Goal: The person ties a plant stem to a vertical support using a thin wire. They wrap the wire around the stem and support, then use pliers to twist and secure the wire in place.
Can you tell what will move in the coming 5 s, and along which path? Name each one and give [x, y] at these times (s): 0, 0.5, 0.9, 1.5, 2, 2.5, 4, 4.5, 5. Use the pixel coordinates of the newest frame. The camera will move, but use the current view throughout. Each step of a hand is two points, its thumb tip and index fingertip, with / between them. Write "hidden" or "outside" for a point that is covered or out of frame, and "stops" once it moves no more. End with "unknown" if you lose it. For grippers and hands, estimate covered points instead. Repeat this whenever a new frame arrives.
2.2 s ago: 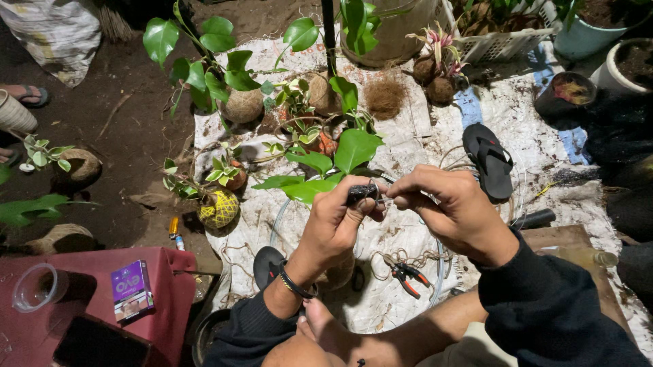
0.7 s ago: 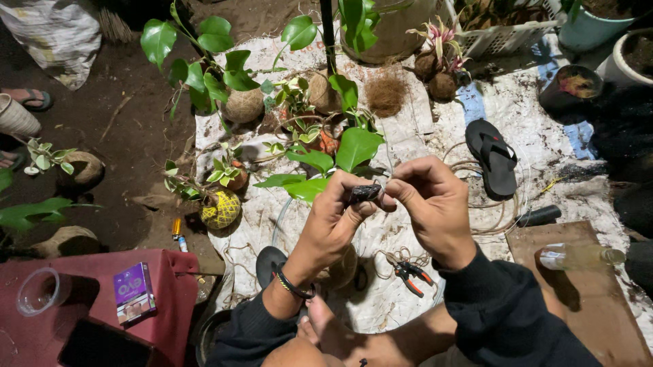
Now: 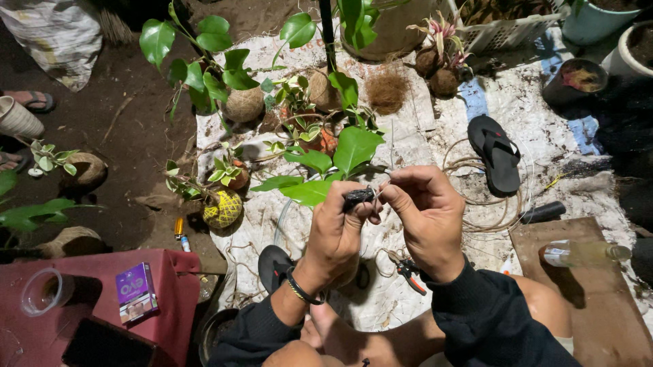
leafy plant in a coir ball with a black support pole: [350, 212] [349, 213] [352, 216] [350, 232] [348, 228] [350, 229] [345, 240] [344, 243] [343, 246]
thin silver wire piece: [389, 181] [388, 179] [394, 185] [382, 200] [377, 196] [381, 198] [364, 208] [360, 213] [359, 219]
left hand: [369, 203]/[368, 196] [368, 202]/[365, 197] [373, 214]/[360, 196] [346, 184]/[399, 184] [356, 174]/[388, 194] [362, 180]/[386, 197] [345, 184]/[376, 197] [351, 187]/[372, 204] [353, 197]/[372, 203]
right hand: [389, 193]/[394, 181] [385, 190]/[394, 175] [391, 197]/[403, 182] [389, 203]/[409, 183] [375, 210]/[398, 185] [368, 229]/[400, 200] [362, 227]/[365, 211] [353, 233]/[344, 206] [353, 232]/[343, 222]

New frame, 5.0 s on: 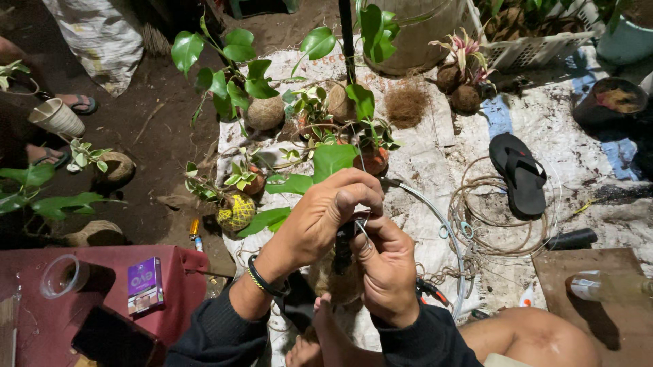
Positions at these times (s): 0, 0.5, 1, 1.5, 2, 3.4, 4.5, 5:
leafy plant in a coir ball with a black support pole: [344, 248] [343, 252] [345, 257] [350, 246] [352, 245] [327, 235] [338, 224] [355, 211]
thin silver wire piece: [361, 222] [360, 228] [360, 232] [369, 238] [370, 235] [352, 215] [345, 205] [363, 196]
orange and black handled cutters: [428, 291] [428, 291] [428, 291] [428, 291] [428, 291] [405, 279] [438, 270] [400, 282]
left hand: [351, 198]/[374, 208] [356, 200]/[374, 211] [356, 240]/[367, 216] [353, 267]/[378, 223] [345, 253]/[373, 219] [338, 232]/[365, 208] [339, 218]/[353, 180] [355, 207]/[367, 167]
right hand: [356, 236]/[348, 226] [356, 241]/[349, 228] [355, 240]/[349, 228] [366, 245]/[366, 220] [365, 242]/[385, 217] [414, 280]/[418, 267] [445, 282]/[442, 272] [494, 223]/[492, 213]

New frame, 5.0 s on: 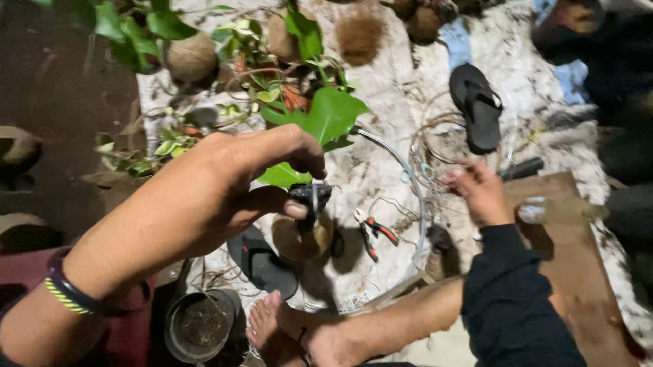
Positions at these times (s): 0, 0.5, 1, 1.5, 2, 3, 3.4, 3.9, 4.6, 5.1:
leafy plant in a coir ball with a black support pole: [307, 214] [331, 209] [285, 228] [278, 222] [276, 232] [278, 234] [287, 239] [288, 245] stops
thin silver wire piece: [315, 194] [356, 192] [315, 186] [292, 182] [291, 194] [302, 189] [313, 207] [313, 214] [316, 209] [315, 208]
grey metal pliers: [396, 293] [396, 293] [409, 283] [423, 273] [436, 263] [376, 267] [357, 260] [314, 250] [301, 243] [295, 248]
left hand: [307, 209]/[317, 157] [340, 211]/[349, 163] [299, 208]/[302, 165] [284, 206]/[285, 172] [283, 216]/[281, 181] [290, 212]/[290, 180] [291, 223]/[299, 193] [292, 232]/[300, 204] [290, 230]/[301, 202] [292, 227]/[300, 195]
right hand: [458, 176]/[456, 166] [457, 254]/[459, 250] [420, 244]/[424, 242] [461, 236]/[466, 234] [466, 259]/[443, 226] [374, 279]/[387, 246] [354, 242]/[344, 220] [365, 232]/[335, 177] [359, 224]/[328, 179] [356, 226]/[328, 179]

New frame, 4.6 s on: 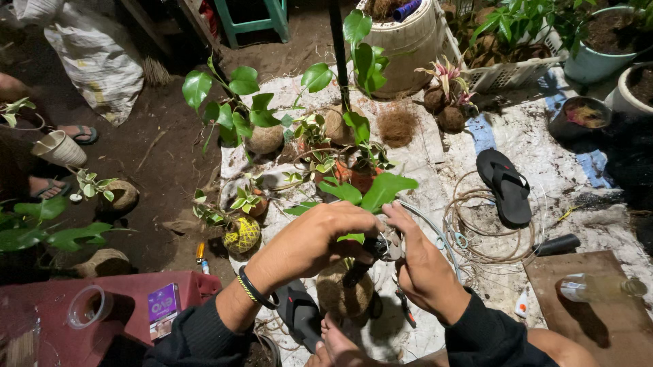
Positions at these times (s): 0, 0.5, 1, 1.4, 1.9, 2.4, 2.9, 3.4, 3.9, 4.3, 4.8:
thin silver wire piece: [386, 236] [384, 236] [382, 234] [381, 232] [384, 228] [387, 227] [387, 227] [388, 228] [386, 223] [384, 218] [391, 229]
left hand: [363, 253]/[375, 230] [364, 252]/[373, 225] [365, 251]/[373, 227] [365, 247]/[379, 228] [357, 243]/[377, 223] [367, 246]/[373, 226] [368, 243]/[378, 222] [366, 244]/[376, 226] [368, 243]/[371, 224] [369, 236]/[378, 210] [369, 248]/[394, 224]
right hand: [413, 261]/[388, 218] [410, 261]/[389, 218] [412, 265]/[394, 221] [404, 254]/[391, 225] [411, 250]/[393, 210] [403, 246]/[393, 212] [397, 240]/[392, 220] [392, 236]/[393, 228] [390, 240]/[393, 227] [402, 244]/[392, 214] [407, 320]/[397, 296]

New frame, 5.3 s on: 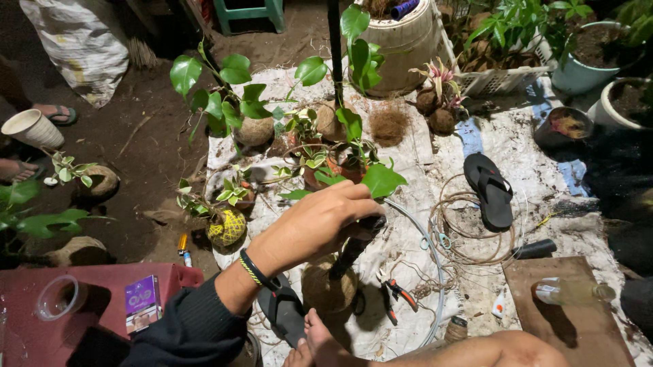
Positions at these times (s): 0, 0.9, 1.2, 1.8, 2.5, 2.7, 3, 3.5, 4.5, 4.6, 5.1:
leafy plant in a coir ball with a black support pole: [352, 251] [353, 243] [352, 245] [362, 224] [364, 224] [365, 228] [364, 232] [369, 224] [361, 220] [361, 221] [363, 234]
thin silver wire piece: [382, 214] [390, 197] [391, 197] [343, 230] [342, 242] [347, 252] [353, 255] [364, 241] [367, 221] [370, 222] [394, 216]
left hand: [353, 218]/[381, 209] [362, 208]/[376, 196] [368, 209]/[373, 196] [370, 199]/[372, 189] [381, 209]/[380, 192] [384, 213]/[384, 202] [368, 215]/[381, 201] [396, 216]/[395, 198] [407, 193]/[379, 200] [406, 192]/[380, 198] [420, 206]/[388, 205]
right hand: [309, 307]/[293, 305] [430, 280]/[435, 251] [375, 230]/[398, 201] [310, 263]/[305, 224] [332, 268]/[323, 261] [340, 276]/[329, 272] [343, 282]/[333, 279] [351, 270]/[340, 263] [363, 257]/[349, 250] [371, 257]/[355, 254] [421, 257]/[405, 264]

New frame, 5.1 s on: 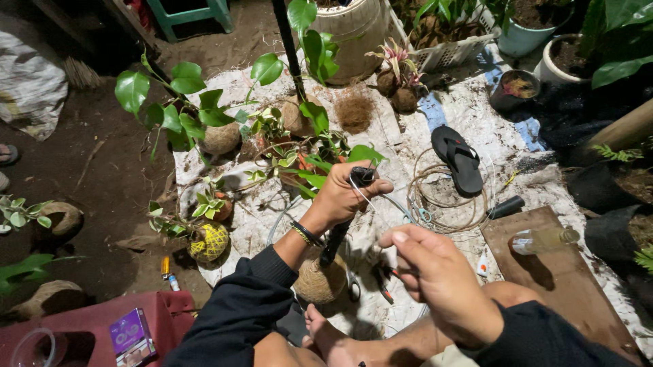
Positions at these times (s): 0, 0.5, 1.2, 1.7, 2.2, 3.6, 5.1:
leafy plant in a coir ball with a black support pole: [341, 224] [341, 224] [347, 227] [347, 228] [347, 231] [345, 230] [325, 219]
thin silver wire piece: [367, 202] [395, 197] [408, 189] [406, 193] [395, 185] [386, 193] [363, 174]
left hand: [390, 187]/[360, 191] [394, 193]/[369, 194] [403, 196]/[372, 198] [401, 200]/[370, 200] [405, 209]/[379, 202] [387, 209]/[378, 209] [359, 180]/[364, 172]
right hand: [399, 236]/[385, 246] [425, 208]/[422, 218] [434, 191]/[432, 197] [426, 199]/[427, 206] [411, 181]/[414, 190] [404, 191]/[410, 199] [381, 169]/[404, 178]

